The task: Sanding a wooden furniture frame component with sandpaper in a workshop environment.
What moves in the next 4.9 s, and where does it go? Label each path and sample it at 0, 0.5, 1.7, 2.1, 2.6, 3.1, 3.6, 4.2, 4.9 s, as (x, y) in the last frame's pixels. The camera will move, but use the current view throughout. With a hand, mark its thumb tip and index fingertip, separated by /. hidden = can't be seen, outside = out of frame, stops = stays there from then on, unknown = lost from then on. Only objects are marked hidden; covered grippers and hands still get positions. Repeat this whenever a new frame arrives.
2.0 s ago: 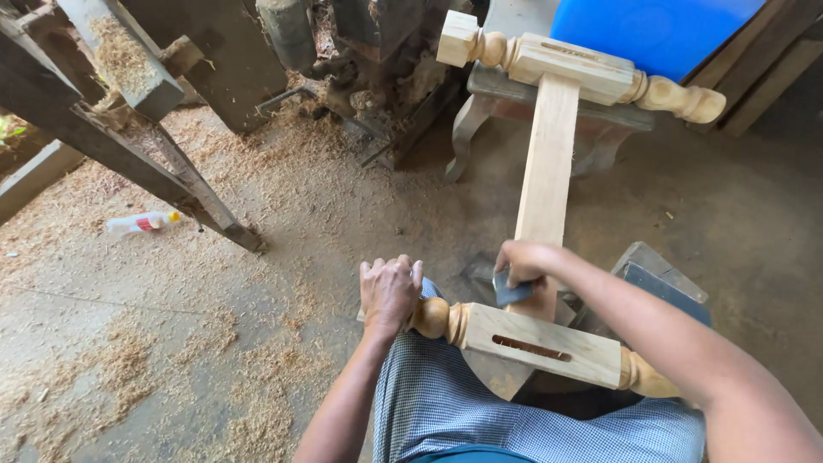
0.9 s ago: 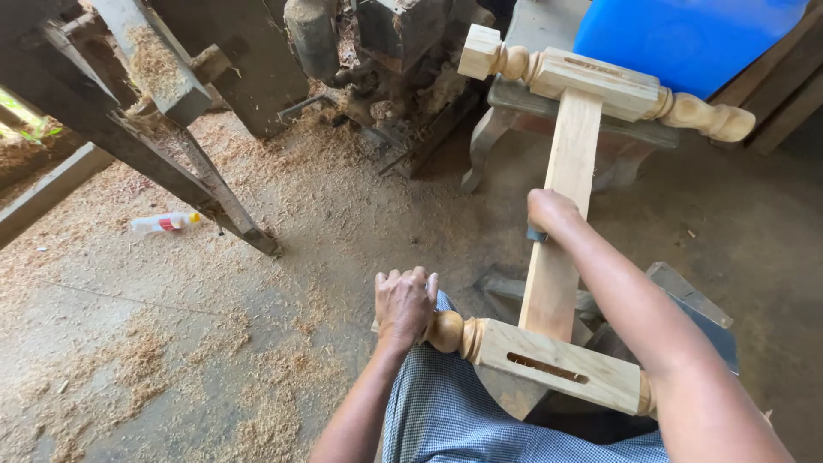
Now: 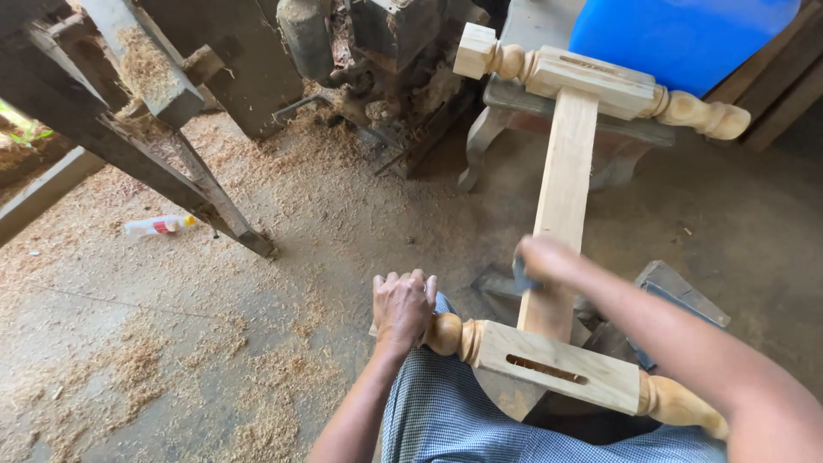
dark folded sandpaper: (522, 273) (518, 309) (545, 281) (581, 200) (604, 209) (610, 251) (625, 242) hidden hidden
left hand: (432, 281)/(420, 290) (433, 281)/(420, 290) (431, 280)/(420, 290) (428, 280)/(417, 290) (428, 280)/(419, 287) (604, 259)/(587, 253) (625, 243)/(610, 241) (578, 245)/(573, 249) (566, 309)/(558, 310)
right hand: (528, 274)/(525, 267) (519, 302)/(516, 294) (545, 280)/(528, 264) (578, 203)/(581, 178) (603, 209)/(616, 183) (606, 254)/(613, 214) (658, 267)/(682, 237) (639, 320)/(668, 301) (640, 322)/(663, 306)

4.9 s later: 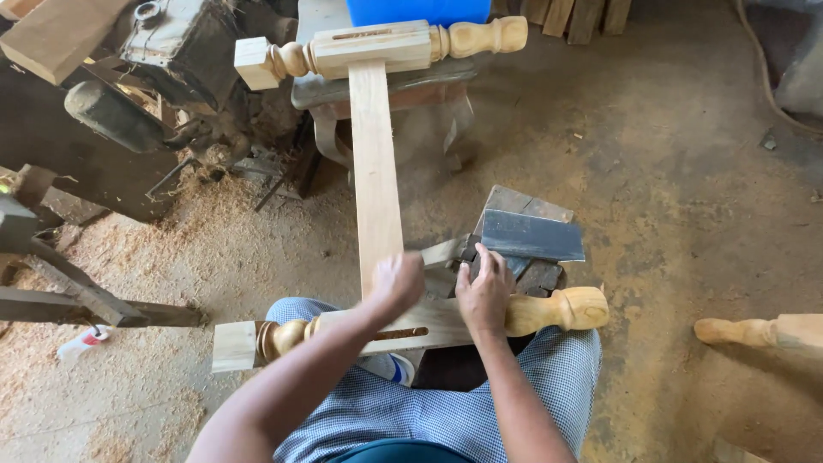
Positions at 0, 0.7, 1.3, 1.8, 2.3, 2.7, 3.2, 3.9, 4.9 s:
dark folded sandpaper: hidden hidden hidden hidden hidden (404, 205) (406, 243) (396, 212) (385, 176)
left hand: (417, 277)/(414, 280) (414, 273)/(414, 279) (422, 243)/(412, 223) (413, 283)/(406, 287) (410, 239)/(404, 242) (405, 204)/(394, 213) (411, 243)/(393, 253) (399, 214)/(380, 219) (382, 178)/(369, 139)

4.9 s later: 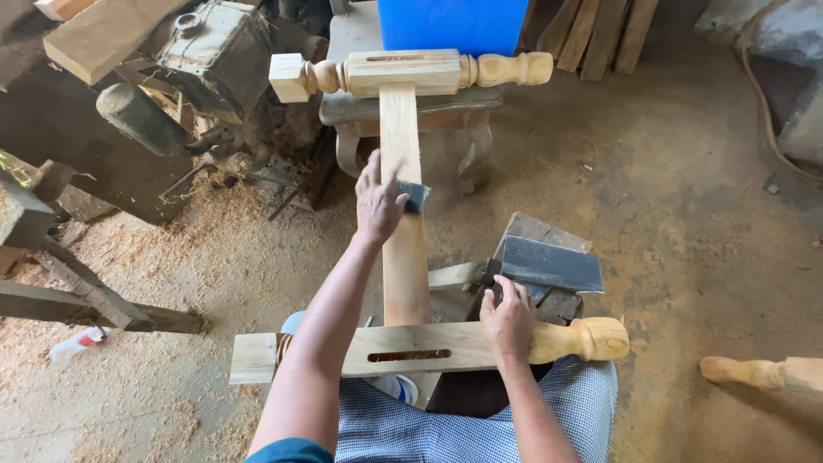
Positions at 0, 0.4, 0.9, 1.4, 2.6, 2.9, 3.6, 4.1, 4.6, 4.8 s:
dark folded sandpaper: (410, 197) (420, 234) (408, 224) (406, 276) (409, 237) (405, 234) (394, 261) (396, 270) (401, 161) (404, 124)
wooden frame with two turned legs: (403, 193) (401, 196) (404, 192) (403, 200) (406, 200) (400, 200) (395, 218) (398, 216) (406, 218) (406, 219)
left hand: (407, 198)/(398, 160) (437, 268)/(423, 227) (436, 252)/(409, 218) (432, 316)/(411, 270) (432, 262)/(414, 228) (429, 264)/(409, 229) (417, 298)/(399, 257) (418, 305)/(401, 263) (421, 184)/(404, 155) (425, 142)/(407, 118)
right hand: (487, 294)/(493, 279) (486, 295)/(493, 279) (486, 296)/(495, 281) (486, 300)/(492, 288) (420, 308)/(445, 329) (425, 294)/(445, 307) (412, 328)/(425, 334) (420, 330)/(425, 332) (410, 335)/(439, 328) unknown

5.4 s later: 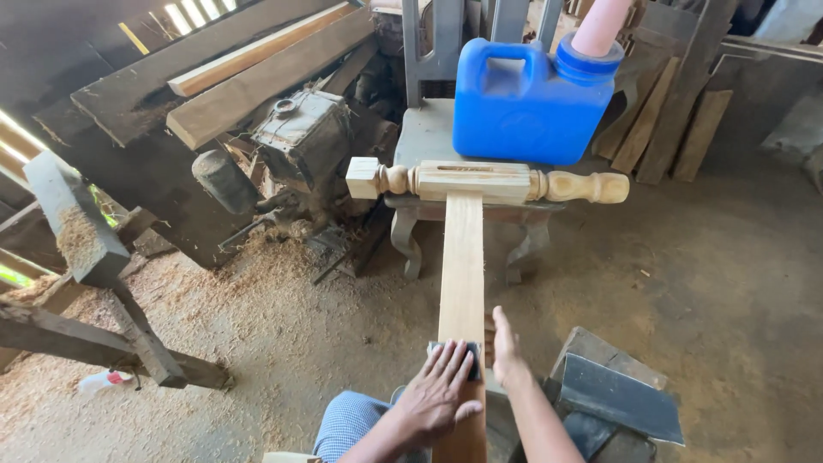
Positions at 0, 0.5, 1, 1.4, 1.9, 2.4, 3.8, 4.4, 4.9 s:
dark folded sandpaper: (463, 356) (464, 278) (451, 359) (464, 273) (468, 249) (485, 208) (448, 311) (448, 187) (441, 304)
wooden frame with two turned legs: (462, 313) (459, 297) (461, 296) stops
left hand: (477, 390)/(466, 342) (485, 309)/(467, 272) (463, 363)/(468, 357) (482, 304)/(471, 270) (484, 278)/(473, 246) (491, 232)/(488, 203) (469, 340)/(446, 307) (451, 194)/(456, 201) (442, 316)/(435, 297)
right hand: (486, 323)/(458, 338) (495, 319)/(471, 327) (488, 342)/(465, 346) (487, 358)/(481, 359) (488, 332)/(474, 336) (492, 333)/(479, 336) stops

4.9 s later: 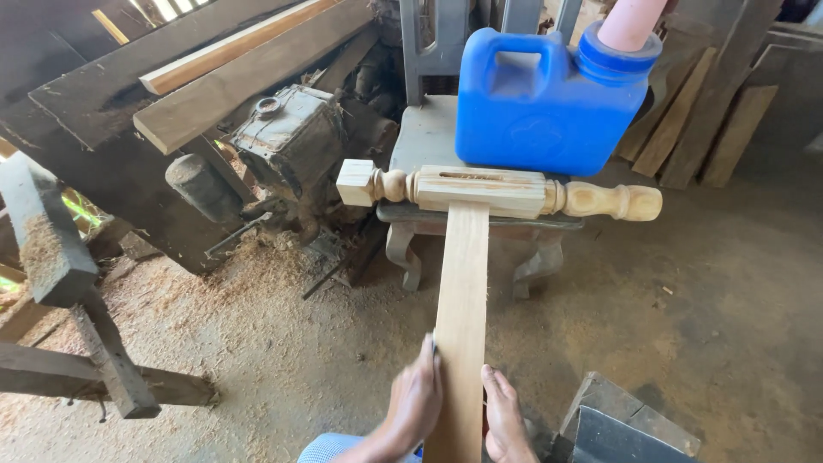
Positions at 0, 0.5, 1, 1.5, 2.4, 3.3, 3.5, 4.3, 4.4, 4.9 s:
dark folded sandpaper: (433, 341) (434, 322) (435, 304) (443, 271) (436, 330) (429, 304) (449, 326) (492, 334) (491, 347) (491, 257)
wooden frame with two turned legs: (460, 322) (462, 316) (460, 316) (463, 314) (460, 319) (464, 336) (459, 350) (464, 331) (463, 328) (459, 316)
left hand: (434, 356)/(428, 332) (449, 224)/(453, 227) (432, 312)/(433, 302) (443, 283)/(446, 279) (433, 357)/(433, 322) (406, 295)/(426, 295) (426, 318)/(446, 320) (446, 310)/(431, 301) (444, 311)/(433, 302) (442, 314)/(437, 311)
right hand: (488, 369)/(476, 366) (488, 365)/(480, 362) (486, 364)/(481, 362) (489, 363)/(474, 363) (486, 366)/(471, 366) (493, 365)/(484, 359) (492, 355)/(499, 327) (484, 349)/(495, 323) (482, 360)/(495, 333) (488, 269)/(494, 249)

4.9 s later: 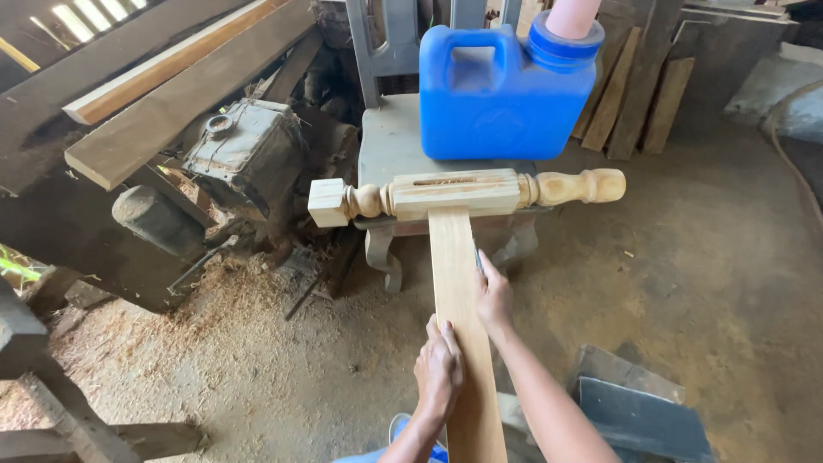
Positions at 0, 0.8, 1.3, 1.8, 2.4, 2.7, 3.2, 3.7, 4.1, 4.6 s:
dark folded sandpaper: (478, 261) (490, 339) (468, 225) (470, 255) (493, 344) (474, 225) (493, 329) (476, 225) (495, 335) (481, 258)
right hand: (478, 274)/(481, 253) (492, 367)/(495, 336) (473, 248)/(472, 222) (481, 281)/(477, 254) (494, 363)/(496, 331) (475, 239)/(476, 216) (493, 343)/(492, 318) (476, 239)/(477, 222) (499, 350)/(492, 328) (484, 273)/(481, 252)

